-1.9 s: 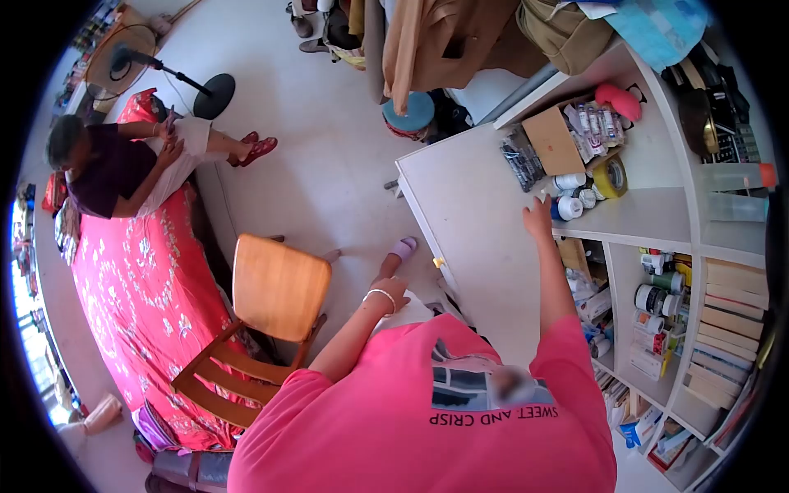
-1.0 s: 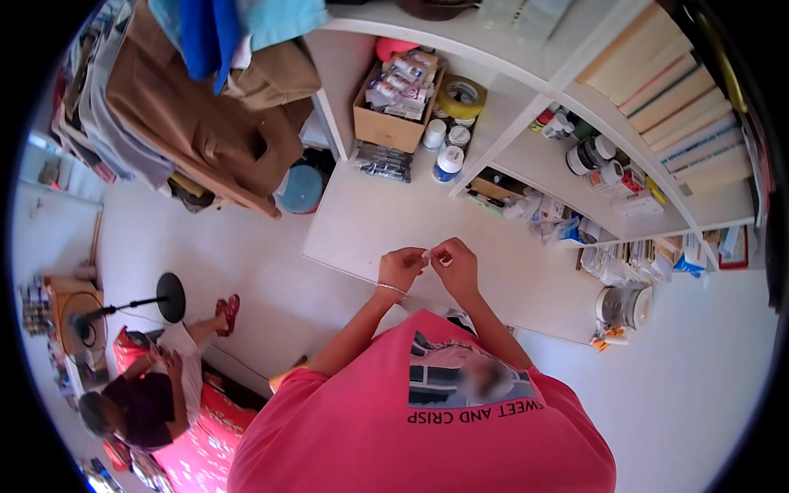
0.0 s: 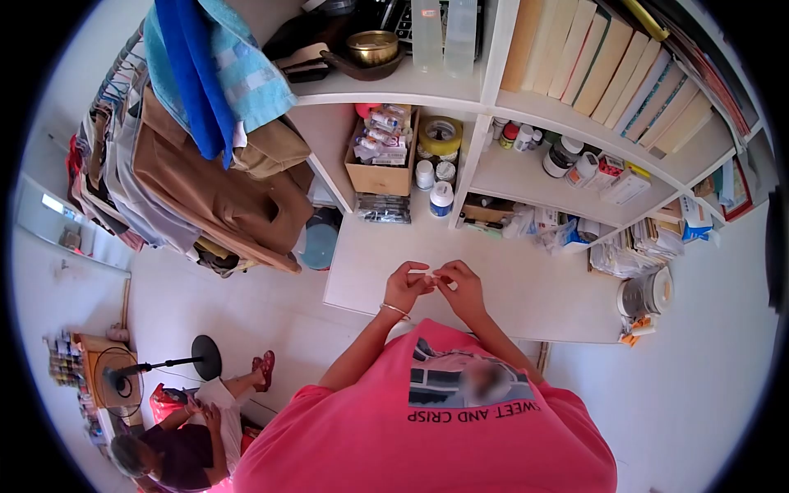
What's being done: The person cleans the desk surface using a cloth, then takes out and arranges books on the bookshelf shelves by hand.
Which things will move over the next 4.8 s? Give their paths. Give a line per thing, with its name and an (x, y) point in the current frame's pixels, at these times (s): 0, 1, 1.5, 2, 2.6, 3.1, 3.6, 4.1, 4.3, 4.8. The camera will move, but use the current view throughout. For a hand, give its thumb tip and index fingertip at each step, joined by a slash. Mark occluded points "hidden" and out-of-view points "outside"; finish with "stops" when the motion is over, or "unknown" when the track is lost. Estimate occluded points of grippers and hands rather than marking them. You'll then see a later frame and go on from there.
small white tube: (428, 274) (356, 155) hidden hidden hidden hidden hidden hidden hidden hidden
white desk drawer: hidden hidden hidden hidden (445, 338) (438, 341) (443, 360) (437, 367) (436, 366) (494, 394)
left hand: (429, 277)/(427, 269) (359, 159)/(361, 156) (373, 200)/(370, 185) (426, 354)/(428, 345) (423, 315)/(414, 313) (424, 326)/(414, 326) (421, 360)/(413, 359) (419, 373)/(411, 372) (418, 371)/(411, 369) (425, 378)/(423, 377)
right hand: (437, 281)/(439, 276) (492, 309)/(490, 306) (499, 338)/(500, 336) (514, 368)/(517, 360) (521, 417)/(522, 413) (523, 421)/(524, 420) (521, 417)/(521, 414) (514, 411)/(515, 405) (514, 401)/(513, 394) (678, 288)/(680, 265)

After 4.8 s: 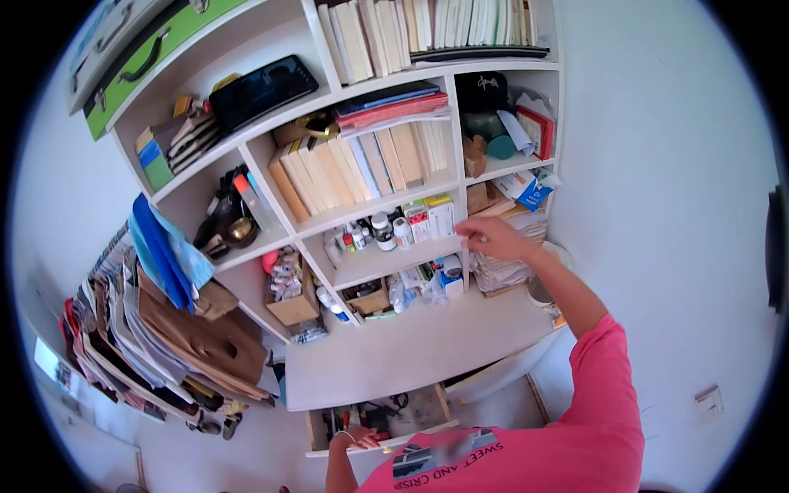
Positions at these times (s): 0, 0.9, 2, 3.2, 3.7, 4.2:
white paper roll with pink ribbon: hidden hidden (402, 363) (447, 311) stops
red book paired with yellow book: hidden (435, 21) (435, 21) (426, 1) (434, 3) (471, 74)
left hand: (375, 435)/(377, 437) (440, 357)/(439, 348) (381, 375)/(380, 363) (411, 69)/(415, 39) (414, 56)/(410, 32) (393, 21)/(442, 46)
right hand: (466, 246)/(459, 232) outside (452, 337)/(423, 326) (413, 29)/(425, 21) (418, 28)/(435, 22) (524, 121)/(523, 97)

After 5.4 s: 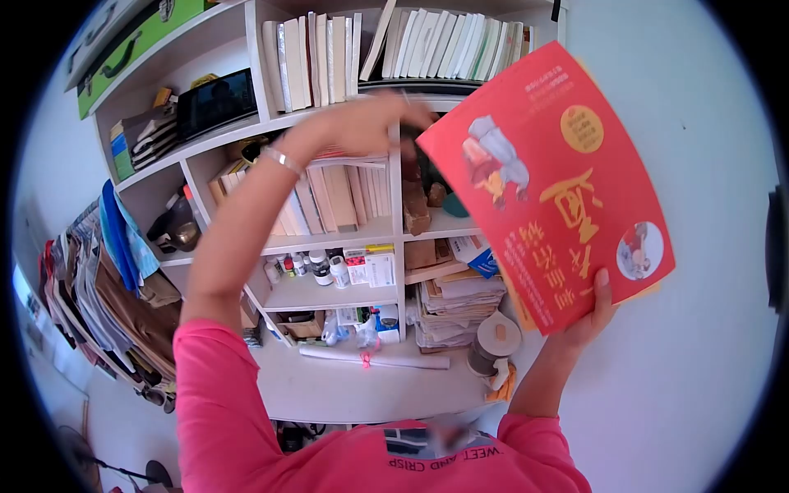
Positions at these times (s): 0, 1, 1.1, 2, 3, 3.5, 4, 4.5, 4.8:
red book paired with yellow book: (549, 185) (410, 41) (395, 43) (379, 33) stops
left hand: (408, 150)/(431, 130) (348, 53)/(364, 26) (348, 53)/(363, 25) (334, 69)/(312, 34) (313, 63)/(288, 35) (301, 68)/(293, 38) (300, 67)/(290, 37) (322, 62)/(287, 38) (318, 59)/(287, 33)
right hand: (602, 271)/(608, 247) (410, 24)/(432, 24) (398, 13)/(415, 5) (328, 35)/outside (310, 32)/(321, 15) (322, 21)/(323, 21) (322, 29)/(326, 19) (322, 23)/(326, 18) (324, 20)/(330, 15)

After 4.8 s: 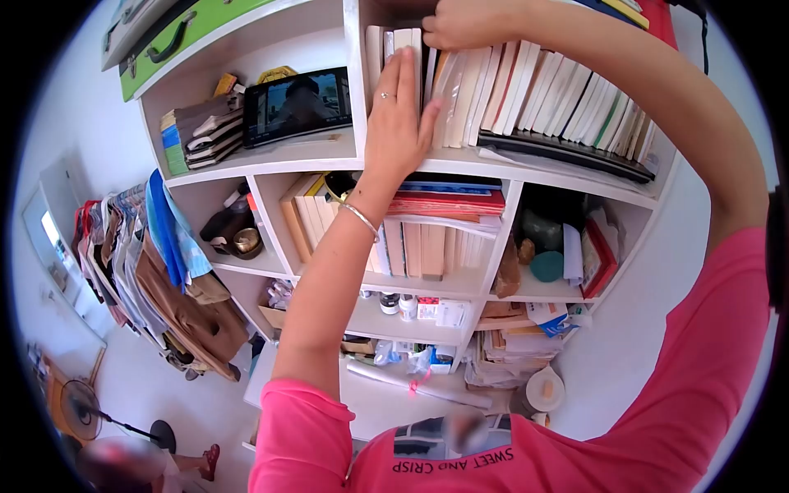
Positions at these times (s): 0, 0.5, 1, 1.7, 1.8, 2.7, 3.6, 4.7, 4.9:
thin orange book: hidden hidden hidden (441, 84) (438, 83) (428, 195) (455, 406) stops
left hand: (445, 99)/(408, 53) (444, 99)/(422, 53) (437, 101)/(427, 60) (421, 107)/(396, 114) (422, 109)/(399, 115) (412, 124)/(402, 87) (418, 131)/(408, 128) (472, 126)/(436, 73) (450, 96)/(425, 78)
right hand: (453, 43)/(459, 37) (448, 36)/(455, 27) (447, 34)/(449, 29) (419, 147)/(450, 140) (422, 149)/(444, 150) (434, 322)/(453, 310) (447, 375)/(440, 363) (452, 19)/(455, 24) (435, 18)/(442, 23)

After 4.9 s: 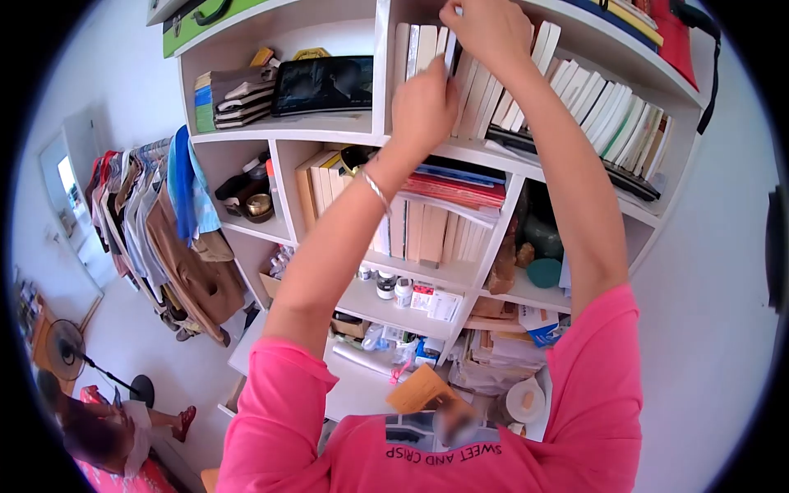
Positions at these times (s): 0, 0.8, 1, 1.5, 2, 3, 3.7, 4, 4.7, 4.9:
red book paired with yellow book: (535, 64) (535, 64) (535, 64) (535, 64) (535, 64) (535, 64) (535, 64) (535, 64) (535, 64) (536, 83)
thin dark maroon book: (451, 55) (323, 383) (350, 392) stops
slim cream paperback: (523, 80) (523, 80) (523, 80) (523, 80) (523, 80) (510, 96) (498, 80) (497, 86) (494, 89) (493, 92)
left hand: (462, 87)/(442, 69) (296, 383)/(297, 376) (327, 398)/(326, 395) (379, 257)/(382, 235) (461, 118)/(481, 92) (475, 122)/(482, 113) (467, 118)/(479, 109) (465, 108)/(478, 96) (504, 71)/(507, 40) (501, 78)/(505, 39)
right hand: (454, 15)/(461, 21) (548, 112)/(554, 86) (518, 94)/(542, 63) (508, 57)/(505, 32) (485, 66)/(491, 68) (519, 35)/(529, 33) (481, 81)/(497, 94) (485, 99)/(496, 100) (484, 112)/(493, 121) (517, 83)/(546, 75)

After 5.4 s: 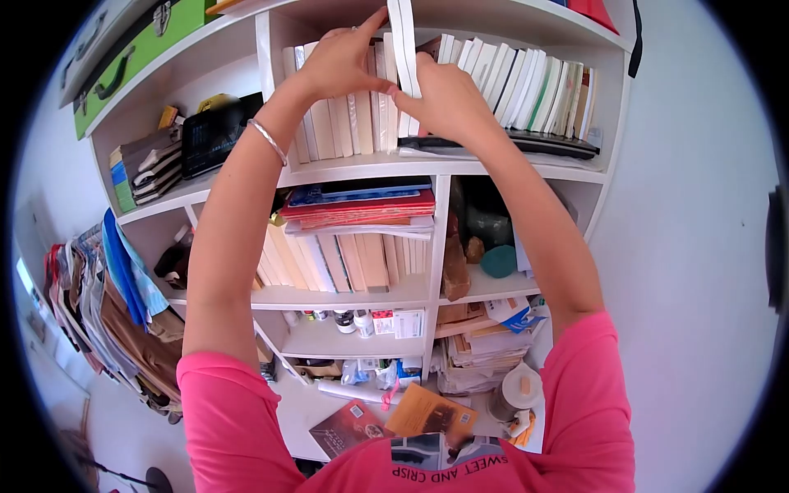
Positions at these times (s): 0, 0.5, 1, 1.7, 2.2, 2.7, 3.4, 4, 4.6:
red book paired with yellow book: (404, 52) (410, 71) (426, 53) (441, 66) (504, 120) (517, 235) (425, 368) (381, 295) (260, 106)
left hand: (385, 82)/(383, 13) (390, 77)/(388, 28) (394, 94)/(384, 29) unknown
right hand: (395, 90)/(420, 77) (398, 112)/(411, 78) (415, 107)/(440, 82) (433, 116)/(462, 93) (508, 175)/(517, 161) (571, 279)/(576, 251) (486, 372)/(479, 355) (395, 368)/(413, 328) (209, 174)/(264, 95)

